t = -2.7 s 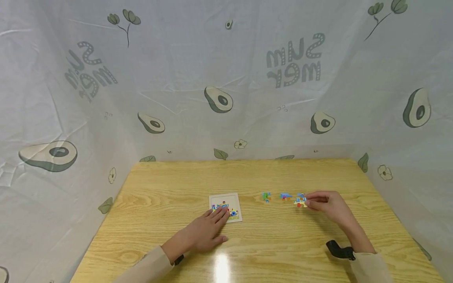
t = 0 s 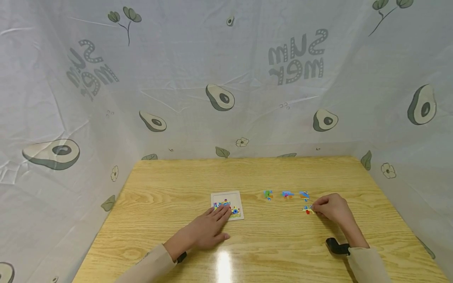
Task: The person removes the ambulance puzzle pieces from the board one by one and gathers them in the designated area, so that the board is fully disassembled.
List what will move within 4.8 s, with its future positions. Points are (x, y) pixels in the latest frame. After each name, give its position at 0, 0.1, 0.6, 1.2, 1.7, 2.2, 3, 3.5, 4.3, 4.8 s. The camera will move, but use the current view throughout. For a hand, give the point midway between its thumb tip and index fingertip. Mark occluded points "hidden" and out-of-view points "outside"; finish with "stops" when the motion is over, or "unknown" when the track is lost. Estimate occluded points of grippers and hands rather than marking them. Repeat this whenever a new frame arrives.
right hand: (316, 208) (317, 207) (302, 186) (252, 197) (233, 205) (230, 206) (230, 206) (230, 206) (232, 202) (233, 199)

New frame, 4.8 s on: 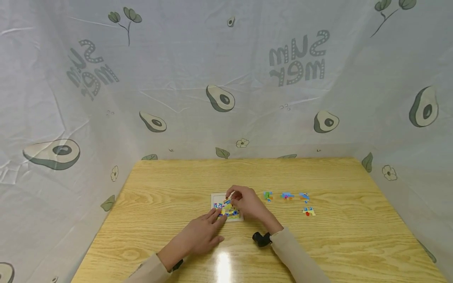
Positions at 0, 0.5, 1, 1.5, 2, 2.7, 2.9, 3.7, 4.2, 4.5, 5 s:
yellow puzzle piece with blue stripe and red tab: (228, 205) (237, 197) (255, 196) (272, 200) (288, 204) (293, 211) stops
right hand: (233, 200) (244, 194) (262, 193) (280, 196) (294, 199) (300, 207) (300, 208) (298, 208) (297, 208) (298, 206) (287, 189)

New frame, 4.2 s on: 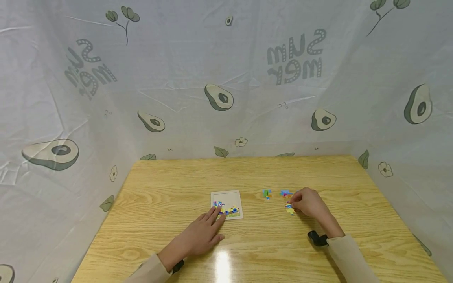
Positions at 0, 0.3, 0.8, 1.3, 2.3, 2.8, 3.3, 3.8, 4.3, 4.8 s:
right hand: (296, 205) (296, 204) (285, 186) (252, 191) (223, 206) (224, 207) (224, 208) (224, 207) (226, 205) (226, 199)

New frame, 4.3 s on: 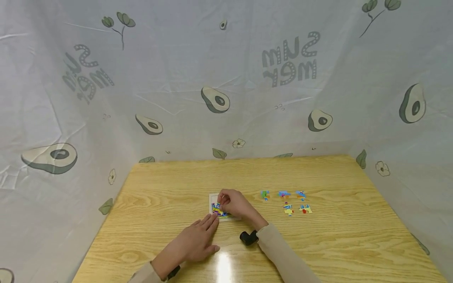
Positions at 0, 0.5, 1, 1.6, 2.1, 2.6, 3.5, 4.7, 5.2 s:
yellow puzzle piece with blue windows: (217, 208) (218, 202) (229, 192) (240, 193) (253, 200) (265, 206) (270, 209) stops
right hand: (224, 206) (225, 200) (237, 192) (248, 191) (261, 198) (272, 203) (278, 206) (276, 207) (275, 200)

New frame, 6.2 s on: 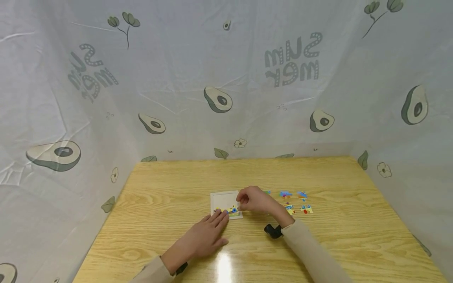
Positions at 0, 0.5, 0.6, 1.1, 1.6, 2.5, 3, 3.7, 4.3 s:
corner puzzle piece with blue wheel: (234, 210) (234, 210) (234, 210) (234, 210) (234, 210) (234, 211) (234, 210) (241, 203) (274, 197)
right hand: (242, 206) (238, 211) (238, 211) (238, 211) (239, 211) (239, 212) (240, 209) (248, 202) (281, 197)

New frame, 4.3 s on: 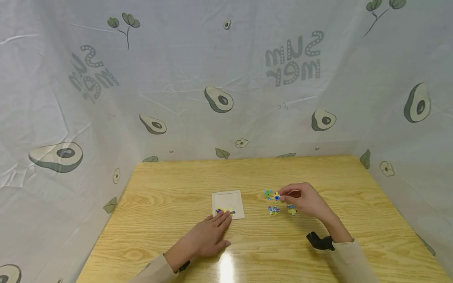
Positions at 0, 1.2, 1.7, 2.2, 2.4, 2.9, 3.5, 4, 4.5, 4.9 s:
corner puzzle piece with blue wheel: (276, 197) (313, 219) stops
right hand: (283, 197) (320, 218) (321, 219) (321, 220) (321, 220) (319, 215) (291, 199) (253, 205) (240, 207) (236, 210)

